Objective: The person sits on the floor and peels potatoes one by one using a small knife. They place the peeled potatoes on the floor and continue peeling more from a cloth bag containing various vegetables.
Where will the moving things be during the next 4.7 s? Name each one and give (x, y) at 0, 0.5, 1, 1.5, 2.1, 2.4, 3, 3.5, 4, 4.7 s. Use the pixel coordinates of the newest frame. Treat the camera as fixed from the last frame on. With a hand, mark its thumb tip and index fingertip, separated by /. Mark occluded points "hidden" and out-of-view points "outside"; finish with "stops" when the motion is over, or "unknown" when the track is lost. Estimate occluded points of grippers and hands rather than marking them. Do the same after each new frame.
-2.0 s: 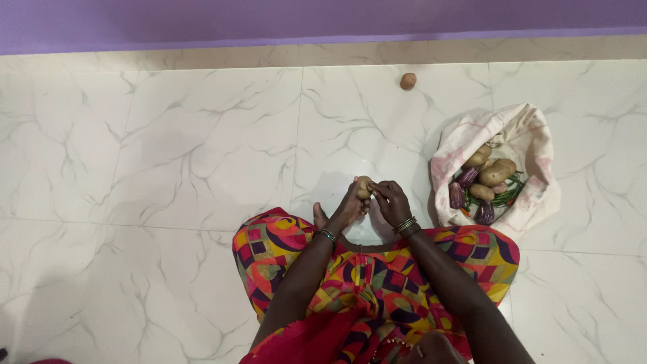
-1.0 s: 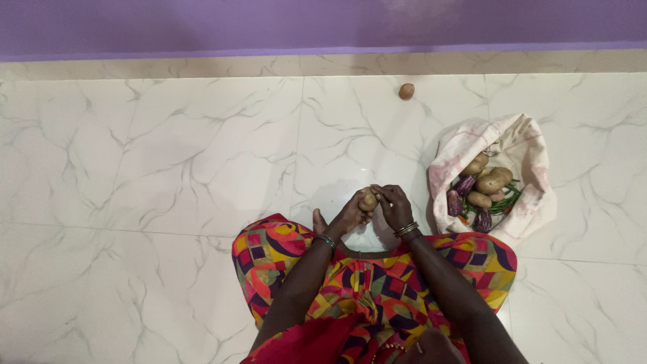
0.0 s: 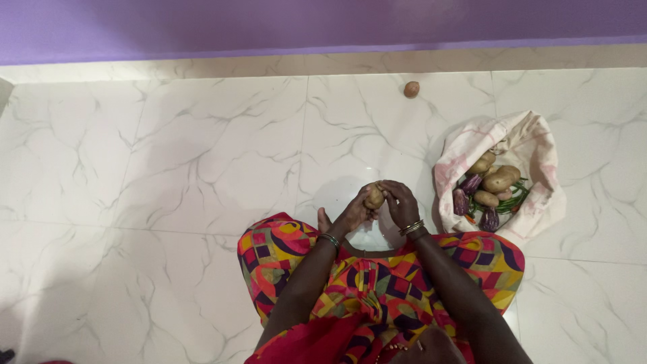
round brown potato: (374, 196) (372, 189) (364, 178) (360, 180) (361, 180) (358, 178) (360, 179) (367, 158) (357, 150) (358, 155)
small knife: (383, 186) (382, 184) (375, 180) (371, 176) (374, 176) (374, 180) hidden hidden hidden hidden
left hand: (369, 187)/(379, 191) (372, 195)/(370, 179) (367, 186)/(361, 164) (364, 191)/(358, 167) (362, 190)/(361, 168) (364, 191)/(354, 166) (354, 175)/(360, 175) (352, 176)/(352, 175) stops
right hand: (385, 192)/(381, 183) (387, 191)/(385, 181) (379, 188)/(375, 178) (379, 184)/(373, 175) (386, 183)/(376, 174) (381, 184)/(375, 177) (359, 192)/(366, 169) (362, 157)/(370, 145) (361, 162)/(358, 142) (505, 143)/(508, 150)

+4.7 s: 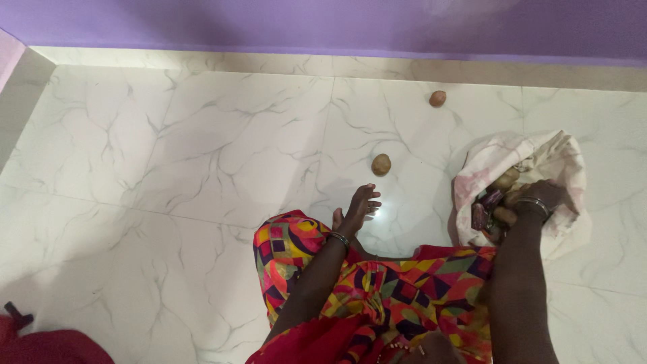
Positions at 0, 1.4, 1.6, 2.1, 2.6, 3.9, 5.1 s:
oval tan potato: hidden (381, 198) (391, 209) hidden hidden hidden (392, 222)
small knife: hidden (396, 194) (412, 189) hidden hidden hidden (400, 208)
left hand: (370, 187)/(374, 188) (381, 193)/(376, 191) (389, 204)/(387, 202) (388, 223)/(397, 221) (380, 221)/(386, 215) (386, 222)/(390, 215) (390, 222)/(393, 216)
right hand: (538, 168)/(540, 177) (397, 197)/(395, 187) (408, 189)/(405, 180) (392, 207)/(388, 198) (381, 212)/(387, 201) (387, 209)/(384, 206) (401, 208)/(398, 205)

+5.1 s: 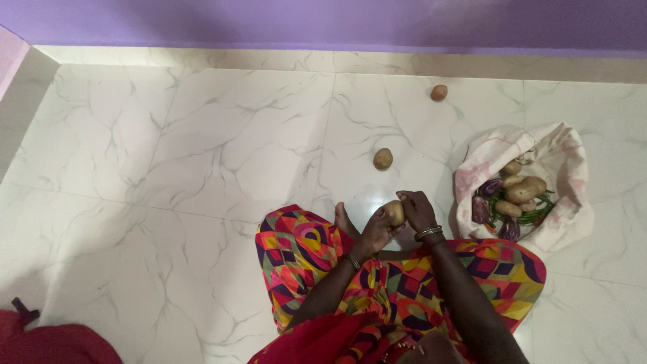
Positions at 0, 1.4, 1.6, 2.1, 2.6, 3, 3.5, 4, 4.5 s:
oval tan potato: (394, 212) (385, 206) (390, 214) (380, 203) (398, 213) (380, 204) (397, 214) (387, 203) (387, 205)
left hand: (392, 212)/(395, 205) (382, 203)/(384, 199) (386, 208)/(393, 203) (375, 199)/(381, 198) (398, 210)/(402, 206) (381, 201)/(383, 199) (401, 212)/(399, 206) (383, 199)/(377, 197) (383, 199)/(383, 196)

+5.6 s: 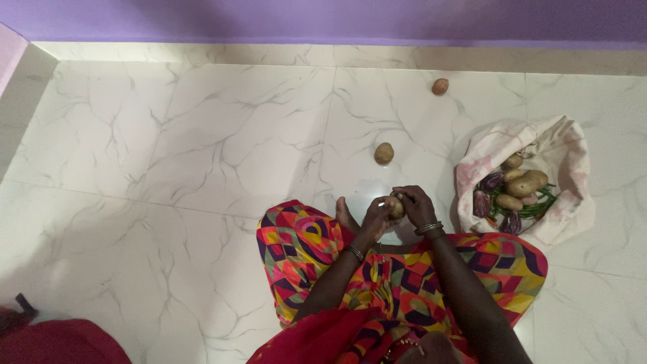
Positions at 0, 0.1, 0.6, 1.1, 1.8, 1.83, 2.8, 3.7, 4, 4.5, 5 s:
oval tan potato: (394, 206) (388, 200) (395, 208) (383, 200) (386, 197) (385, 197) (382, 193) (389, 197) (400, 207) (381, 195) (398, 206)
left hand: (393, 201)/(390, 198) (383, 196)/(383, 194) (395, 205)/(392, 198) (376, 194)/(380, 192) (382, 194)/(387, 189) (381, 193)/(386, 189) (377, 191)/(380, 189) (387, 196)/(389, 192) (397, 203)/(401, 200) (378, 191)/(384, 191) (401, 206)/(400, 199)

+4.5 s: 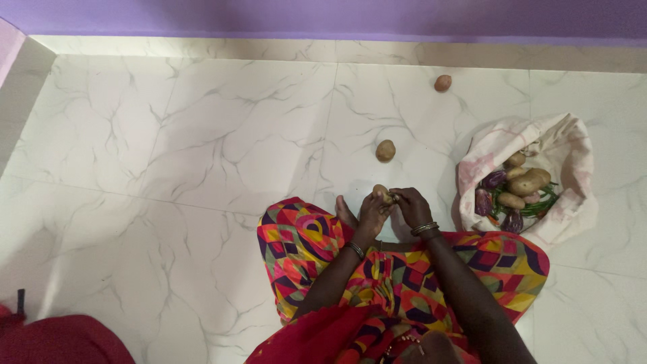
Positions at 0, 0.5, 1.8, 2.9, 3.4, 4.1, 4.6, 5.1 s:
oval tan potato: (382, 194) (399, 206) (384, 197) (383, 197) (397, 203) (397, 205) (384, 195) (388, 198)
small knife: (392, 196) (405, 189) (396, 195) (392, 197) (402, 190) (399, 192) stops
left hand: (379, 190)/(385, 191) (402, 205)/(401, 199) (372, 186)/(382, 188) (379, 190)/(378, 191) (394, 198)/(392, 192) (398, 201)/(393, 195) (373, 188)/(384, 189) (388, 195)/(384, 188)
right hand: (396, 197)/(393, 190) (407, 190)/(404, 183) (397, 195)/(395, 190) (396, 199)/(393, 193) (405, 191)/(402, 186) stops

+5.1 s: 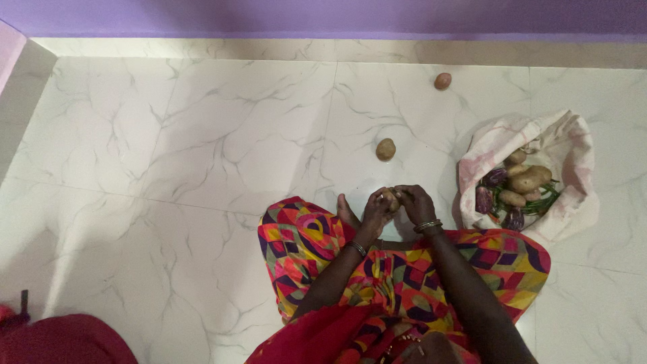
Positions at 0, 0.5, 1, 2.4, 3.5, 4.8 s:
oval tan potato: (389, 198) (394, 198) (387, 194) (388, 197) (378, 189) (391, 197)
left hand: (389, 196)/(385, 188) (388, 193)/(390, 188) (383, 192)/(380, 187) (384, 194)/(383, 188) (372, 191)/(375, 184) (398, 206)/(385, 187)

